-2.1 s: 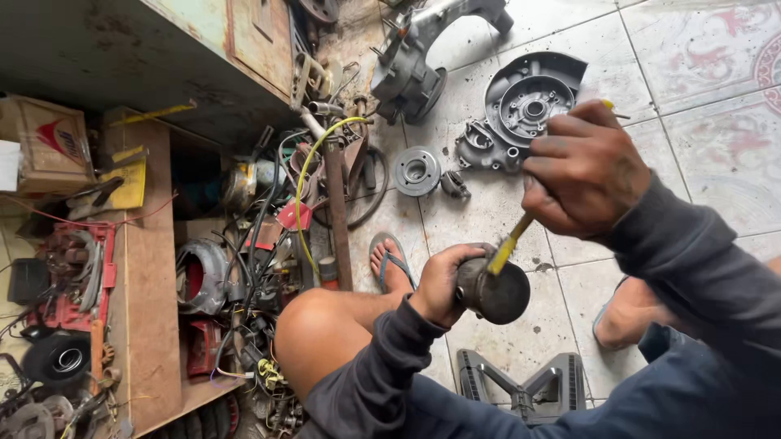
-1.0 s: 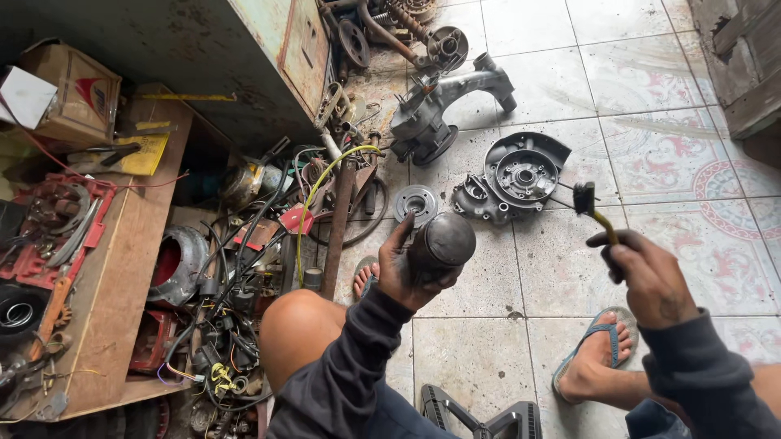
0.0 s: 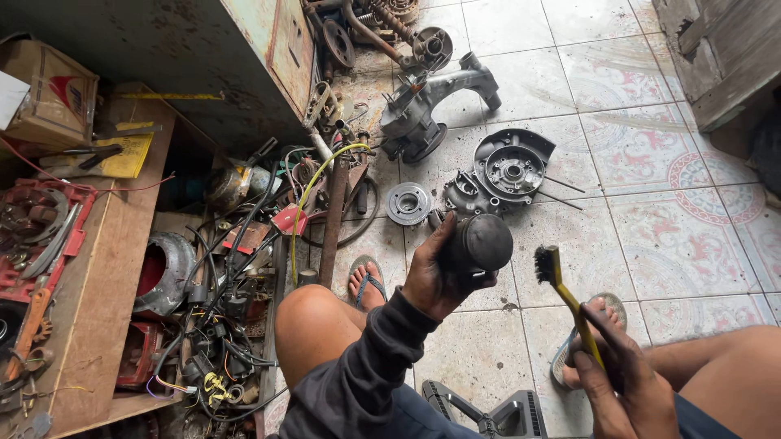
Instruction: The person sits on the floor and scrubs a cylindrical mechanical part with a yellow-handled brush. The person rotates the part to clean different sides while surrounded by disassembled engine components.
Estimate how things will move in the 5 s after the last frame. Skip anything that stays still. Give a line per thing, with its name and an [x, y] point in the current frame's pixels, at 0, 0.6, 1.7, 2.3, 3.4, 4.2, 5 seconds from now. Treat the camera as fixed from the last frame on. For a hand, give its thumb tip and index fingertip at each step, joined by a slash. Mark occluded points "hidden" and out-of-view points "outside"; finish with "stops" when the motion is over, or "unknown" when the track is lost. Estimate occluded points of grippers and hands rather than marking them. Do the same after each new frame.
dark metal engine piston: [477, 245] [476, 237] [415, 268] [418, 264] [444, 272] [432, 274] [436, 262]
yellow-handled wire brush: [577, 313] [584, 329] [493, 316] [501, 313] [504, 270] [510, 308] [521, 305]
left hand: [450, 216]/[481, 221] [454, 209]/[487, 213] [381, 253]/[392, 238] [383, 254]/[399, 235] [403, 256]/[428, 239] [398, 253]/[417, 241] [403, 252]/[418, 235]
right hand: [584, 357]/[594, 305] [584, 367]/[597, 325] [509, 358]/[495, 309] [517, 357]/[504, 304] [518, 312]/[506, 260] [528, 354]/[514, 300] [528, 328]/[514, 275]

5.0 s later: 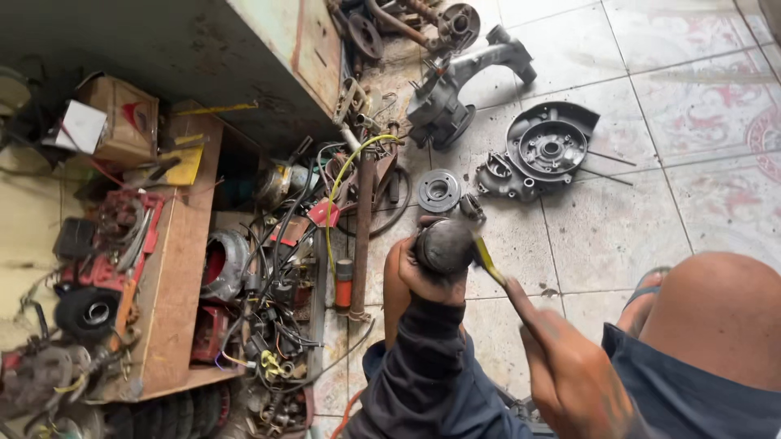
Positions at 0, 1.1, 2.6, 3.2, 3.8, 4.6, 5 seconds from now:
dark metal engine piston: [444, 246] [441, 246] [424, 238] [435, 244] [441, 250] [443, 246] [456, 246]
yellow-handled wire brush: [511, 289] [496, 260] [520, 293] [496, 266] [498, 253] [511, 260] [522, 291]
left hand: [410, 236]/[425, 219] [410, 234]/[419, 220] [393, 231]/[405, 212] [397, 237]/[425, 220] [403, 237]/[429, 217] [410, 232]/[431, 211] [425, 226]/[446, 218]
right hand: [518, 312]/[505, 258] [508, 300]/[496, 248] [543, 338]/[522, 282] [511, 311]/[499, 259] [506, 299]/[501, 243] [529, 302]/[512, 248] [541, 333]/[525, 279]

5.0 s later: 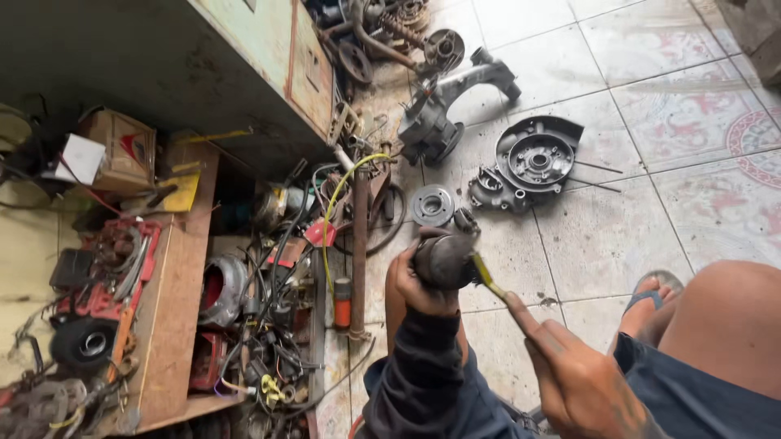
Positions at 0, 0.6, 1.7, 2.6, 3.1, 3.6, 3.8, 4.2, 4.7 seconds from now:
dark metal engine piston: [445, 261] [452, 251] [452, 260] [460, 272] [431, 257] [438, 257] [428, 261] stops
yellow-handled wire brush: [509, 301] [517, 284] [515, 283] [520, 223] [588, 202] [506, 193] [499, 228] [499, 190] [495, 205]
left hand: [414, 244]/[433, 234] [417, 239]/[434, 226] [414, 243]/[434, 230] [423, 249]/[452, 244] [408, 249]/[445, 244] [411, 252]/[449, 242] [402, 248]/[439, 239] [401, 254]/[446, 243] [404, 250]/[447, 247]
right hand: [531, 342]/[510, 289] [533, 329]/[515, 275] [534, 330]/[518, 278] [533, 251]/[513, 209] [601, 230]/[594, 205] [492, 202]/[500, 207] [492, 229]/[516, 221] [492, 202]/[504, 196] [488, 212]/[487, 200]

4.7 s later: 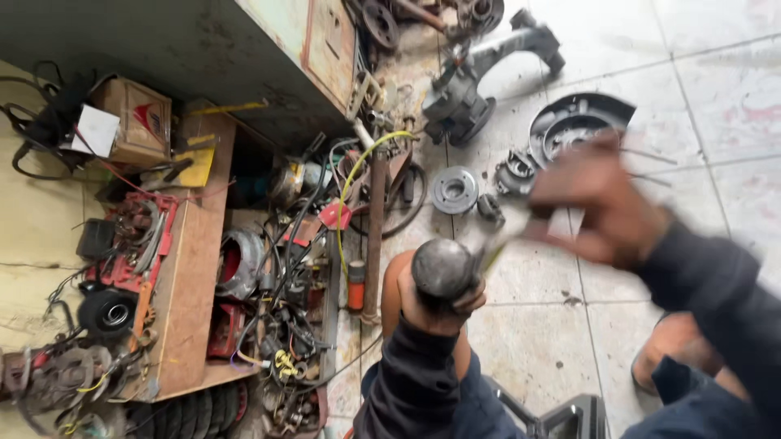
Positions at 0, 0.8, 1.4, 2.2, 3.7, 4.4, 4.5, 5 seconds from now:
dark metal engine piston: [442, 271] [440, 273] [438, 274] [442, 278] [460, 288] [469, 287] [469, 280] [467, 276]
yellow-handled wire brush: [527, 226] [505, 254] [529, 205] [510, 258] [521, 270] [547, 233] [530, 254] [535, 250]
left hand: [419, 258]/[468, 261] [421, 248]/[451, 281] [412, 256]/[465, 265] [419, 258]/[447, 270] [432, 256]/[454, 251] [439, 258]/[463, 263] [432, 257]/[457, 252] [439, 252]/[460, 260]
right hand: [519, 235]/[519, 218] [492, 268]/[518, 257] [521, 222]/[553, 214] [497, 274]/[527, 260] [511, 293]/[537, 279] [541, 235]/[556, 231] [517, 262]/[535, 251] [525, 257]/[534, 238]

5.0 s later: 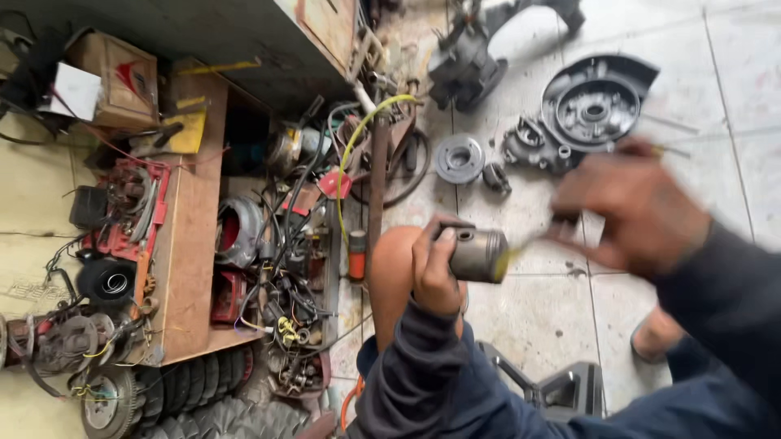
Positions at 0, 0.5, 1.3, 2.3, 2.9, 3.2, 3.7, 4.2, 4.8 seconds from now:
dark metal engine piston: [477, 255] [476, 261] [465, 256] [482, 257] [490, 264] [478, 253] [481, 253] [487, 247] [477, 251]
yellow-handled wire brush: [553, 229] [559, 221] [550, 192] [548, 285] [555, 321] [550, 290] [551, 329] [562, 297] [550, 279]
left hand: [448, 229]/[469, 237] [452, 238]/[466, 237] [429, 227]/[455, 223] [435, 237]/[471, 216] [448, 244]/[466, 222] [433, 237]/[455, 223] [437, 237]/[454, 216] [445, 236]/[469, 212] [433, 240]/[455, 213]
right hand: [542, 236]/[552, 216] [551, 231]/[561, 219] [534, 196]/[542, 189] [569, 338]/[554, 278] [568, 369]/[556, 306] [563, 336]/[547, 276] [568, 376]/[549, 318] [576, 351]/[566, 283] [564, 334]/[554, 271]

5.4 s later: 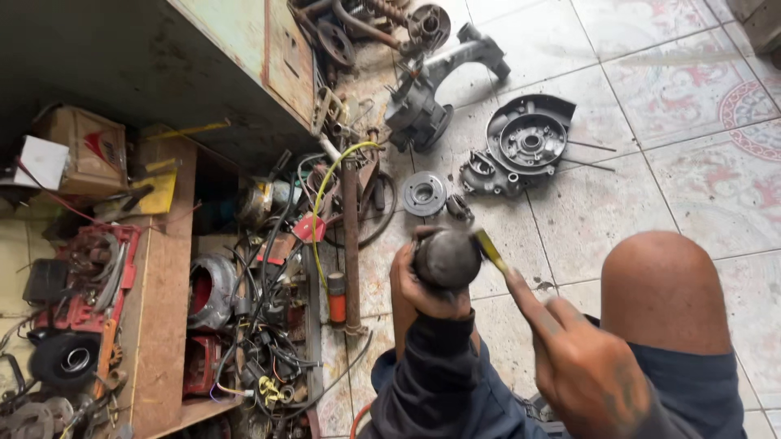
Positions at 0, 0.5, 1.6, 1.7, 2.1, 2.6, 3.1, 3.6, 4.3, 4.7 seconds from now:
dark metal engine piston: [447, 259] [461, 261] [434, 265] [434, 269] [436, 265] [455, 270] [461, 270] [468, 268] [464, 263] [473, 256]
yellow-handled wire brush: [511, 276] [516, 268] [546, 315] [530, 321] [510, 343] [511, 298] [505, 283] [514, 283] [531, 238] [538, 191]
left hand: [408, 249]/[425, 232] [421, 250]/[440, 227] [408, 242]/[434, 228] [411, 241]/[434, 230] [414, 238]/[451, 235] [425, 246]/[453, 235] [431, 242]/[442, 237] [436, 242]/[456, 230] [433, 240]/[457, 228] [446, 234]/[468, 224]
right hand: [546, 327]/[510, 271] [548, 327]/[517, 266] [570, 349]/[557, 308] [557, 356]/[543, 318] [534, 369]/[521, 331] [516, 307]/[487, 258] [506, 294]/[482, 249] [510, 296]/[493, 252] [498, 248]/[546, 246] [511, 200]/[537, 206]

